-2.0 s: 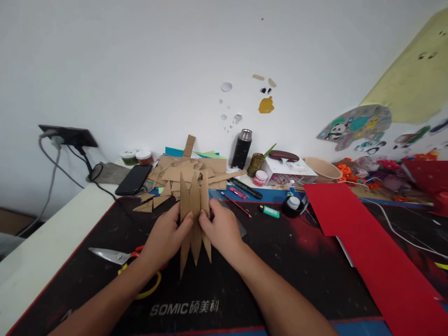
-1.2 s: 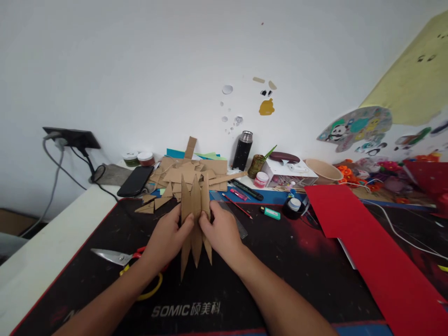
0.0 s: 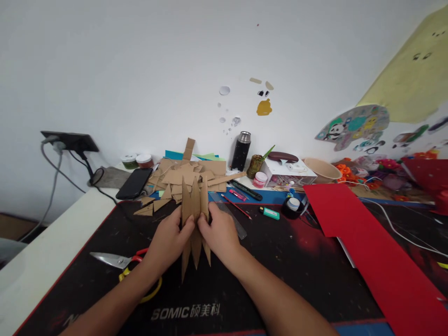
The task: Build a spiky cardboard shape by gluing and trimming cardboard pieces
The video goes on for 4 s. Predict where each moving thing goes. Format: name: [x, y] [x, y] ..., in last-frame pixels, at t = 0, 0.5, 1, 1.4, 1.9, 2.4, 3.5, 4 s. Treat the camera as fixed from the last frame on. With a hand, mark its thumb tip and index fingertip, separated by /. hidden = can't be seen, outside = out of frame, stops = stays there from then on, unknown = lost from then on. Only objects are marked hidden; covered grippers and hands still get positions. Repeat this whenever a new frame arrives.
left hand: [194, 215]/[196, 209] [193, 215]/[196, 209] [192, 214]/[194, 208] [189, 209]/[191, 207] [192, 215]/[196, 215] [189, 217]/[189, 221] [193, 215]/[198, 207] [194, 218]/[197, 212]
right hand: [203, 215]/[204, 217] [203, 216]/[203, 216] [202, 215]/[203, 217] [192, 216]/[189, 209] [198, 212]/[195, 206] [197, 216]/[196, 208] [196, 216]/[191, 211] [197, 217]/[198, 213]

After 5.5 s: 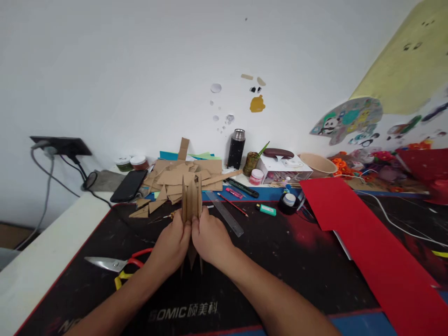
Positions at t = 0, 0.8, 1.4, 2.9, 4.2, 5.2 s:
spiky brown cardboard cutout: [192, 217] [193, 217] [192, 217] [189, 213] [191, 224] [198, 227]
left hand: [190, 218]/[193, 213] [190, 219]/[192, 215] [190, 219]/[193, 215] [181, 218]/[181, 210] [192, 221]/[196, 213] [201, 225]/[208, 206]
right hand: [195, 217]/[197, 215] [195, 216]/[197, 215] [195, 216]/[197, 216] [195, 214]/[195, 224] [207, 194]/[186, 209] [205, 195]/[185, 211]

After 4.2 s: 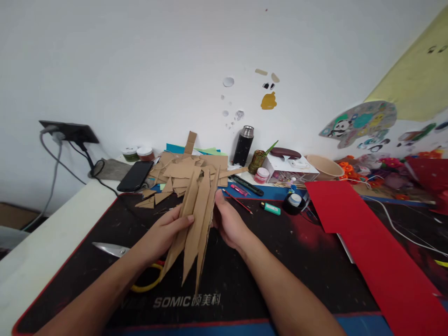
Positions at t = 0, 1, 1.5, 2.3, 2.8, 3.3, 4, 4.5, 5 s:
spiky brown cardboard cutout: [198, 218] [205, 222] [205, 224] [203, 223] [202, 225] [190, 225] stops
left hand: [200, 216]/[203, 208] [209, 220]/[215, 203] [215, 228]/[217, 204] [213, 232]/[216, 206] [211, 230]/[215, 206] [191, 223]/[202, 223] [184, 222]/[197, 225] [187, 235]/[200, 226] [190, 226]/[206, 219]
right hand: [216, 190]/[193, 204] [214, 191]/[192, 205] [214, 192]/[192, 206] [215, 190]/[192, 202] [216, 191]/[191, 205] [210, 191]/[192, 212] [203, 197]/[193, 213] [203, 197]/[200, 215] [200, 198]/[199, 217]

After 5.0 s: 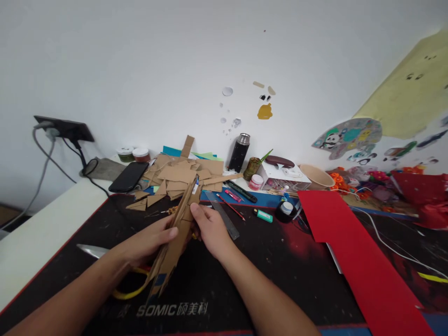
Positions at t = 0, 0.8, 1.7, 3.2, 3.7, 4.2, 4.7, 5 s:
spiky brown cardboard cutout: [179, 229] [176, 228] [173, 228] [177, 227] [177, 227] [177, 213] [181, 215] [177, 214]
left hand: [181, 230]/[198, 224] [180, 225]/[186, 233] [178, 222]/[186, 229] [189, 223]/[187, 226] [188, 225]/[186, 228] [193, 213]/[188, 205] [182, 202]/[181, 200] [179, 199]/[176, 199]
right hand: [193, 203]/[191, 222] [192, 203]/[189, 220] [193, 202]/[190, 221] [196, 205]/[198, 189] [195, 205]/[201, 184] [190, 206]/[189, 202] [192, 203]/[196, 211] [192, 204]/[194, 215]

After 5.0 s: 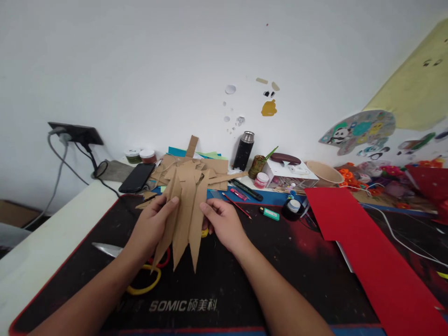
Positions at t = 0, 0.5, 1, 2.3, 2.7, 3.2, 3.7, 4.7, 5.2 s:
spiky brown cardboard cutout: [184, 213] [190, 212] [191, 213] [191, 213] [174, 189] [192, 207] [191, 212] [189, 216] [188, 216]
left hand: [185, 198]/[183, 198] [183, 201]/[180, 210] [183, 201]/[184, 204] [182, 201]/[188, 204] [164, 194]/[162, 192] [176, 210]/[190, 217] [194, 215]/[194, 206] [195, 223]/[195, 211] [195, 221]/[194, 212]
right hand: [198, 203]/[200, 214] [206, 197]/[207, 210] [207, 197]/[206, 208] [207, 198]/[205, 207] [214, 193]/[205, 206] [209, 197]/[203, 209] [198, 206]/[196, 211] [196, 209]/[198, 215] [196, 211]/[199, 216]

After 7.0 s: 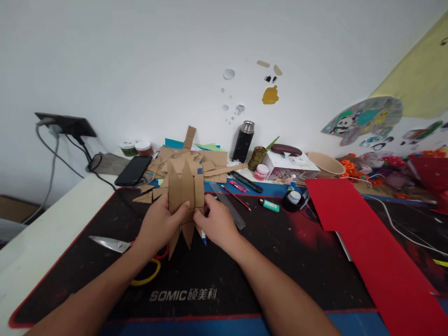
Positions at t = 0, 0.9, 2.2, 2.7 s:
left hand: [189, 200]/[184, 192] [191, 206]/[193, 200] [187, 205]/[188, 205] [185, 203]/[176, 212]
right hand: [195, 212]/[202, 211] [195, 205]/[192, 200] stops

